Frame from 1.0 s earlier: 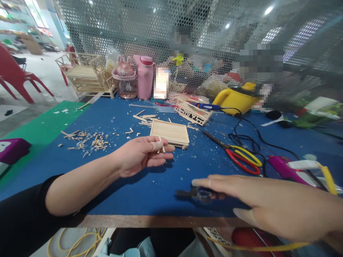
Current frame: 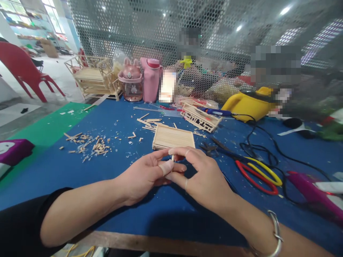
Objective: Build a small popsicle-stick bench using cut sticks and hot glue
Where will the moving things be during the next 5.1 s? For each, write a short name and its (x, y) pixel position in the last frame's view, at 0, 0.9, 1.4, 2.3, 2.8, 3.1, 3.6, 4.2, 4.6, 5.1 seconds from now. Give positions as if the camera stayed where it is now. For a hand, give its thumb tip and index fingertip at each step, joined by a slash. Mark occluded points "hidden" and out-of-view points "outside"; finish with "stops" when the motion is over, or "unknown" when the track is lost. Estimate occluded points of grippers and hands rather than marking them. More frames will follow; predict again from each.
blue-handled cutting pliers: (210, 151) (210, 151) (210, 151) (210, 151) (210, 151) (210, 151) (210, 151) (210, 151) (214, 151) (305, 154)
bunch of short cut wooden sticks: (173, 158) (175, 168) (177, 176) (180, 173) (180, 178) (179, 181) (177, 184) (174, 168) (171, 164) (174, 165)
left hand: (178, 160)/(182, 154) (178, 164)/(181, 151) (183, 179)/(173, 144) (179, 182)/(176, 182) (185, 186)/(181, 194) (180, 164)/(184, 180) (187, 186)/(184, 193) (183, 174)/(181, 175) (179, 169)/(178, 170) (185, 171)/(181, 169)
right hand: (170, 168)/(168, 153) (174, 171)/(171, 158) (179, 168)/(174, 170) (181, 162)/(182, 170) (180, 168)/(182, 173) (178, 173)/(180, 177) (175, 173)/(176, 179) (212, 177)/(219, 154) (224, 165)/(225, 170) (288, 164)/(267, 165)

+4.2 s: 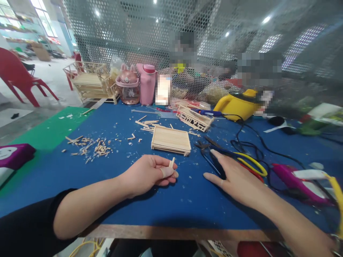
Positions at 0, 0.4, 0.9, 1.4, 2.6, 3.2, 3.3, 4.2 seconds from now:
blue-handled cutting pliers: (205, 150) (206, 148) (269, 144) (212, 157) (196, 177) (199, 179) (199, 179) (190, 177)
bunch of short cut wooden sticks: (171, 164) (169, 161) (172, 161) (181, 178) (178, 170) (178, 173) (178, 174) (173, 170)
left hand: (180, 168)/(178, 170) (176, 165)/(175, 166) (180, 165)/(177, 164) (189, 189)/(191, 186) (180, 176)/(185, 180) (182, 178)/(183, 189) (182, 178)/(183, 188) (177, 171)/(171, 187)
right hand: (205, 171)/(211, 151) (216, 160)/(216, 165) (262, 154)/(248, 156) (230, 171)/(217, 181) (221, 201)/(195, 166) (224, 200)/(192, 169) (225, 200)/(192, 169) (205, 201)/(178, 187)

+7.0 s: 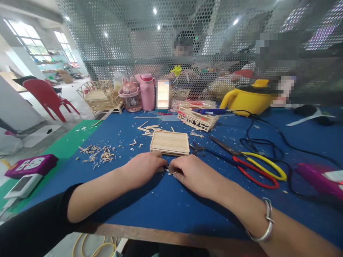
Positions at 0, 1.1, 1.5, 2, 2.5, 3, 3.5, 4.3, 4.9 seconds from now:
bunch of short cut wooden sticks: (168, 170) (167, 162) (167, 169) (166, 170) (167, 167) (165, 165) (166, 166) (165, 164) (164, 164)
left hand: (165, 168)/(167, 171) (170, 160)/(172, 162) (174, 172)/(179, 171) (172, 168)/(173, 165) (172, 167)/(173, 155) (170, 165)/(174, 158) (172, 165)/(171, 149) (169, 164)/(168, 147) (169, 162)/(163, 145)
right hand: (178, 174)/(174, 179) (184, 160)/(187, 167) (174, 170)/(170, 173) (173, 166)/(163, 171) (170, 164)/(166, 156) (164, 171)/(159, 151) (163, 172)/(156, 155) (165, 172)/(156, 156) (164, 171)/(160, 159)

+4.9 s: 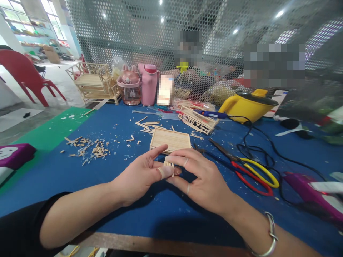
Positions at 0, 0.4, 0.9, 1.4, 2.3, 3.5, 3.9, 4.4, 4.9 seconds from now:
bunch of short cut wooden sticks: (169, 166) (169, 170) (173, 168) (169, 169) (166, 168) (177, 171) (176, 175) (175, 176) (167, 176)
left hand: (176, 166)/(166, 145) (175, 172)/(168, 150) (171, 158)/(163, 141) (174, 165)/(158, 140) (174, 166)/(164, 145) (179, 183)/(181, 164) (178, 181)/(176, 188) (180, 181)/(178, 188) (186, 183)/(187, 177)
right hand: (168, 174)/(166, 161) (166, 178)/(161, 166) (170, 171)/(166, 158) (166, 177)/(160, 154) (204, 172)/(203, 170) (174, 160)/(174, 164) (174, 164)/(173, 167) (173, 165)/(172, 168) (169, 171)/(166, 175)

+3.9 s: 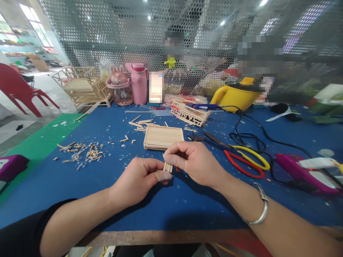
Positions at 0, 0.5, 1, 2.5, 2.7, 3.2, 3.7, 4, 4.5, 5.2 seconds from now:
bunch of short cut wooden sticks: (168, 167) (168, 168) (160, 169) (164, 164) (162, 163) (160, 160) (161, 160) (160, 161) (161, 167) (166, 164)
left hand: (171, 173)/(170, 180) (172, 173)/(172, 180) (177, 174)/(180, 168) (173, 166)/(174, 148) (172, 165)/(173, 149) (167, 158)/(164, 142) (171, 159)/(164, 142) (170, 160)/(164, 142) (171, 167)/(159, 138) (146, 121)/(146, 120)
right hand: (165, 157)/(166, 161) (165, 158)/(164, 161) (161, 164)/(159, 169) (161, 168)/(158, 160) (158, 174)/(156, 157) (160, 166)/(161, 156) (162, 168)/(161, 152) (160, 168)/(157, 157) (163, 164)/(158, 164) (168, 161)/(164, 166)

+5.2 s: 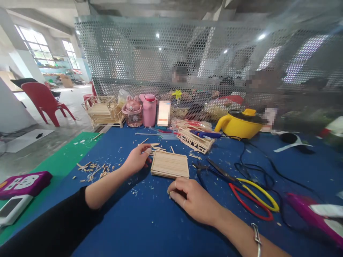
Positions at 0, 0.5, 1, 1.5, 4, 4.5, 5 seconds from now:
flat wooden stick bench panel: (170, 164) (170, 171) (171, 170) (172, 170) (169, 177) stops
left hand: (154, 148)/(153, 146) (156, 157)/(156, 159) (154, 156)/(155, 155) (156, 162)/(156, 154) (188, 130)/(189, 128) unknown

